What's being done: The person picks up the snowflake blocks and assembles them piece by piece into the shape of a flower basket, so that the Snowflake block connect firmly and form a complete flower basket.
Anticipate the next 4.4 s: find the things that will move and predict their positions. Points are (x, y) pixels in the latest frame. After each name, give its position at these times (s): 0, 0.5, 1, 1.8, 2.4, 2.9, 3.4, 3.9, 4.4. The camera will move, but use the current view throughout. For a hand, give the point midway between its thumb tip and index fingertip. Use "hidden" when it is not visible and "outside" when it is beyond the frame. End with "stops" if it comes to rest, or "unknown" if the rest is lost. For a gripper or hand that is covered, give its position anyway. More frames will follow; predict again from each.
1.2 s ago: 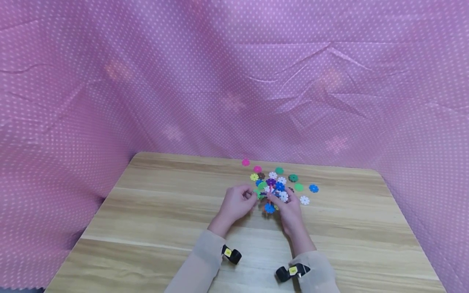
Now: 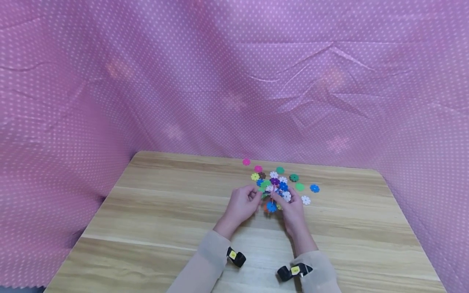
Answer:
orange snowflake block: (267, 209) (267, 209) (269, 209) (255, 191) (262, 195) (264, 196) (266, 196) hidden hidden
left hand: (259, 195) (261, 200) (266, 208) (253, 195) (258, 200) (259, 200) (259, 200) (259, 200) (258, 194)

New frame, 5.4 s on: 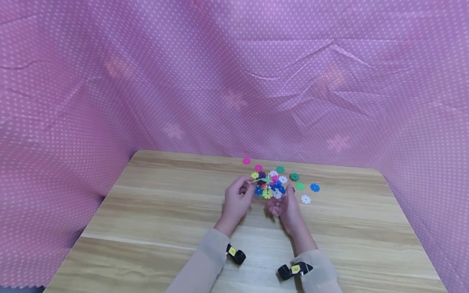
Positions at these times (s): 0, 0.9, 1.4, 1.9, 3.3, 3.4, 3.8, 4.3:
multicolored snowflake block assembly: (269, 186) (268, 193) (272, 190) (286, 188) (278, 190) stops
orange snowflake block: hidden (260, 183) (262, 180) (274, 180) (266, 183) (266, 183) (265, 185) hidden
light green snowflake block: (264, 194) (264, 194) (264, 194) (264, 194) (260, 184) (261, 186) (263, 190) (265, 191)
left hand: (253, 182) (254, 184) (256, 184) (260, 190) (253, 183) (254, 184) (257, 187) (259, 189)
right hand: (275, 185) (275, 182) (273, 184) (286, 181) (273, 185) (273, 185) (271, 187) (271, 189)

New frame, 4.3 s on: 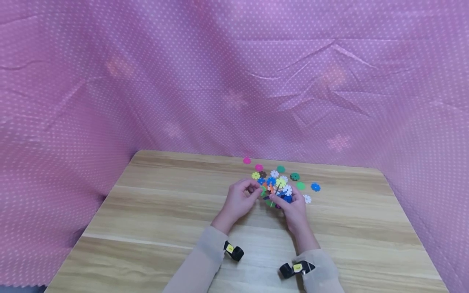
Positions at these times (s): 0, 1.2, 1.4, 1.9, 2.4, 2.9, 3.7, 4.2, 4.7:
light green snowflake block: (265, 191) (274, 180) (273, 180) (272, 179) stops
yellow snowflake block: (256, 175) (256, 176) (256, 176) (248, 182) (256, 186) (260, 185) (263, 186) stops
left hand: (259, 189) (251, 174) (253, 176) (243, 186) (248, 189) (255, 187) (259, 190) (260, 191) (260, 194)

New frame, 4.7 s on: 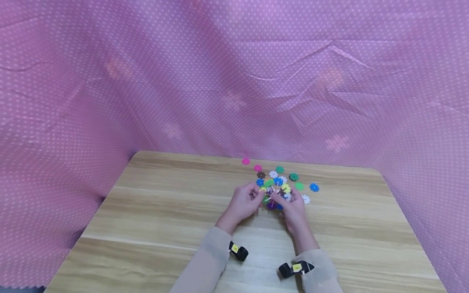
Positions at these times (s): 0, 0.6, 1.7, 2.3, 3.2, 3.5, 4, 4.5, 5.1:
light green snowflake block: (269, 182) (267, 181) (271, 180) (276, 177) (278, 181) (278, 183) (278, 183) (277, 183) (280, 188)
yellow snowflake block: (263, 189) (261, 186) (261, 183) (267, 178) (268, 180) (268, 183) (268, 183) (267, 183) (271, 181)
pink snowflake block: (246, 161) (246, 161) (246, 161) (247, 173) (253, 192) (259, 187) (260, 189) (262, 189) (262, 182)
left hand: (260, 195) (258, 190) (240, 163) (248, 173) (249, 190) (255, 186) (256, 189) (258, 190) (258, 180)

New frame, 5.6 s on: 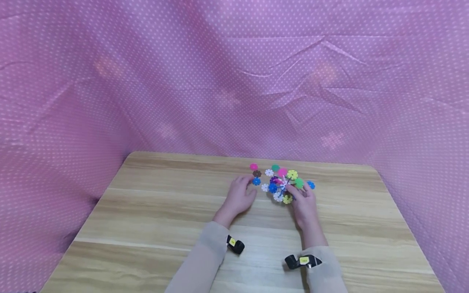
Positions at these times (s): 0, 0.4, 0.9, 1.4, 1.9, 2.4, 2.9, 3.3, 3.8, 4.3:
multicolored snowflake block assembly: (285, 186) (283, 185) (273, 188) (273, 188) (272, 190) (272, 190) (273, 192) (273, 194) (275, 192) (283, 187)
light green snowflake block: (299, 183) (296, 184) (286, 188) (285, 188) (283, 188) (284, 189) (284, 191) (284, 193) (287, 190) (297, 188)
yellow snowflake block: (292, 175) (289, 176) (280, 179) (280, 178) (277, 178) (278, 180) (278, 182) (276, 184) (281, 183) (292, 178)
pink snowflake block: (282, 173) (279, 172) (271, 175) (270, 175) (267, 177) (267, 178) (268, 180) (266, 184) (271, 180) (283, 174)
blue snowflake block: (256, 181) (252, 190) (250, 198) (246, 196) (252, 182) (258, 184) (261, 186) (261, 190) (262, 186) (273, 178)
left hand: (252, 182) (252, 189) (248, 197) (247, 196) (248, 181) (253, 183) (257, 186) (258, 191) (256, 182) (255, 188)
right hand: (285, 181) (283, 181) (274, 184) (274, 184) (271, 184) (271, 185) (271, 186) (270, 187) (274, 185) (283, 181)

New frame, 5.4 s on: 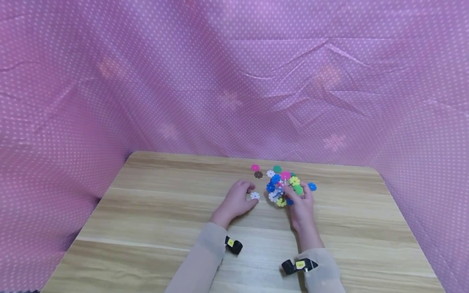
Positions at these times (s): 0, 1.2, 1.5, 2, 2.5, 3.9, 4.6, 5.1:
light green snowflake block: (298, 190) (290, 194) (290, 193) (289, 193) (289, 195) hidden hidden hidden
yellow snowflake block: (295, 181) (288, 185) (288, 185) (287, 186) (287, 187) (291, 187) (292, 187) (292, 192)
white snowflake block: (254, 196) (260, 187) (262, 189) (264, 189) (265, 190) (269, 180) stops
pink snowflake block: (255, 168) (255, 168) (255, 168) (255, 168) (255, 168) (255, 168) (254, 182) (245, 191)
left hand: (254, 194) (256, 186) (258, 187) (260, 188) (261, 190) (252, 174) (253, 182) (245, 190)
right hand: (285, 183) (276, 184) stops

